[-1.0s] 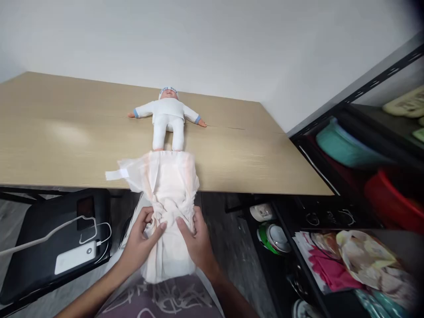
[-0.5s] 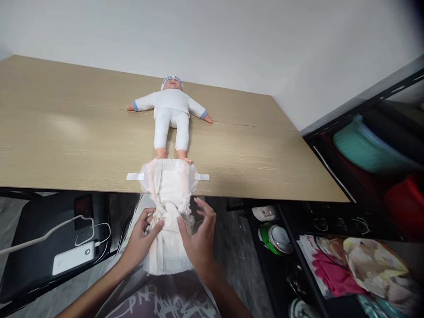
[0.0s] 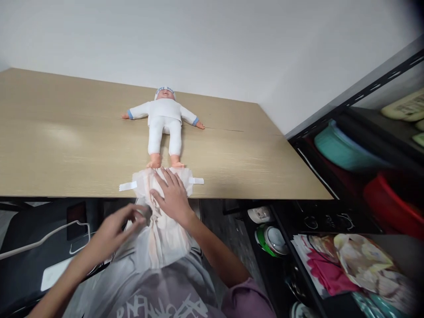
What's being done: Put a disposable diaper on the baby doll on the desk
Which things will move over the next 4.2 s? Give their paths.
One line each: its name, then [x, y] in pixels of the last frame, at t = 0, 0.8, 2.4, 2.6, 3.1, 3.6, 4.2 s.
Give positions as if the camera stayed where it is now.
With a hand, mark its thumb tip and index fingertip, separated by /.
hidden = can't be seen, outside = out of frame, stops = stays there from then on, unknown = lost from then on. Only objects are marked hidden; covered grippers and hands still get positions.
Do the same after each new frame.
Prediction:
baby doll in white outfit: [165, 116] [166, 113] [162, 91] [160, 92] [164, 102] [162, 113] [163, 114]
white disposable diaper: [166, 215] [162, 194] [163, 144] stops
left hand: [146, 221]/[147, 214] [169, 160]/[177, 160] [177, 101]/[179, 94] [177, 108]/[178, 100] [168, 133]/[170, 122] [140, 150]/[152, 148] [152, 154]/[154, 150]
right hand: [151, 189]/[154, 172] [151, 190]/[153, 173] [162, 127]/[162, 129] [174, 133]/[174, 130] [175, 134]/[173, 117] [188, 151]/[178, 150] [174, 158]/[174, 149]

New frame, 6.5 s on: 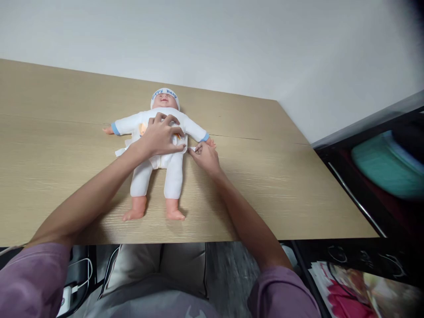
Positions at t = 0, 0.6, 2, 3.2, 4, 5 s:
white disposable diaper: [161, 154] [159, 156] [149, 154] [143, 155] [156, 152] [155, 155]
left hand: [183, 148]/[183, 138] [182, 151]/[185, 131] [129, 141]/[122, 148] [142, 137]/[142, 139] [156, 166]/[149, 166] [155, 167]/[144, 156]
right hand: [188, 150]/[194, 153] [177, 130]/[183, 139] [143, 139]/[140, 127] [163, 142]/[158, 137] [164, 167]/[165, 167] [164, 166]/[172, 164]

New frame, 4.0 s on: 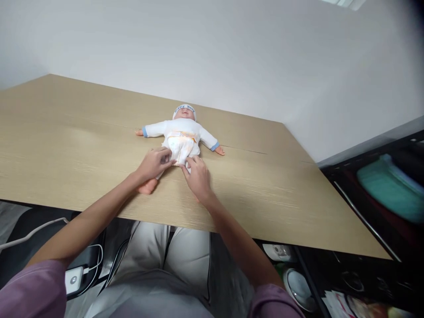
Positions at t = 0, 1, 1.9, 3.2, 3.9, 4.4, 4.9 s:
baby doll in white outfit: [182, 133] [182, 133] [182, 133] [182, 134] outside [167, 291] [172, 299]
white disposable diaper: [180, 148] [179, 150] [179, 150] [180, 149] outside [188, 308] [191, 309]
left hand: [176, 161]/[169, 162] [175, 162]/[166, 153] unknown
right hand: [182, 164]/[181, 165] [183, 162]/[188, 161] [183, 162]/[186, 166] [203, 138]/[204, 133] [211, 269]/[195, 253] [191, 254]/[187, 243] [199, 259]/[194, 259]

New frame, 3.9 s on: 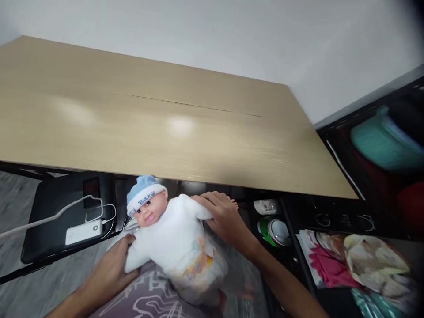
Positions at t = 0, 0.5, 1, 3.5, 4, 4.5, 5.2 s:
baby doll in white outfit: [178, 238] [170, 221] [173, 222] [166, 222] [162, 228] [157, 234] [180, 180]
white disposable diaper: [197, 269] [188, 231] [189, 231] hidden [202, 214] stops
left hand: [135, 260]/[137, 242] [142, 246]/[137, 230] [189, 230]/[189, 222] [191, 243]/[194, 231] [174, 240]/[184, 230] [133, 246]/[124, 232] [145, 165]/[143, 146]
right hand: [205, 207]/[191, 197] [189, 203]/[186, 196] [196, 207]/[193, 207] unknown

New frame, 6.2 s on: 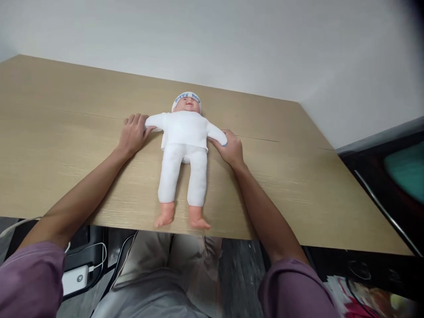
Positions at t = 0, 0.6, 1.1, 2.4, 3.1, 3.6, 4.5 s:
baby doll in white outfit: [185, 140] [185, 122] [184, 121] [185, 127] stops
white disposable diaper: [208, 261] [208, 261] [208, 261] [200, 267] [179, 268] [179, 270] [176, 231]
left hand: [155, 127]/[149, 120] [158, 113]/[151, 107] [153, 120]/[141, 109] [214, 286]/[206, 262] [182, 290]/[176, 252] [185, 294]/[175, 249] [177, 181]/[200, 181]
right hand: [210, 138]/[217, 134] [209, 126]/[218, 117] [218, 131]/[225, 122] [209, 274]/[213, 253] [198, 259]/[212, 238] [165, 237]/[169, 210] [161, 220]/[168, 194]

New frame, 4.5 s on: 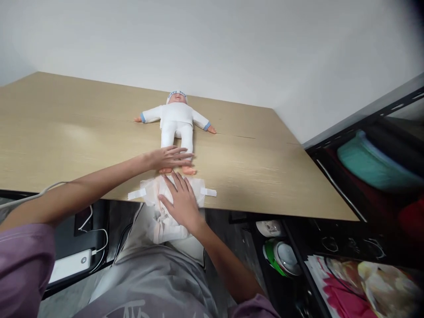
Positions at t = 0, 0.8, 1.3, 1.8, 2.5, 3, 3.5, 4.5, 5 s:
baby doll in white outfit: [178, 121] [173, 106] [173, 100] [176, 99] [175, 116] [174, 120] [173, 126] stops
white disposable diaper: [171, 208] [175, 203] hidden hidden [174, 151] [174, 151] [174, 152] [177, 127] [175, 137]
left hand: [171, 167]/[189, 167] [195, 132]/[198, 122] [193, 111]/[194, 102] [190, 106]/[192, 97] [172, 149]/[177, 140] [150, 156]/[165, 157] [164, 165]/[166, 154] [170, 112]/[166, 116] [164, 117]/[163, 117]
right hand: [158, 195]/[164, 176] [159, 173]/[164, 157] unknown

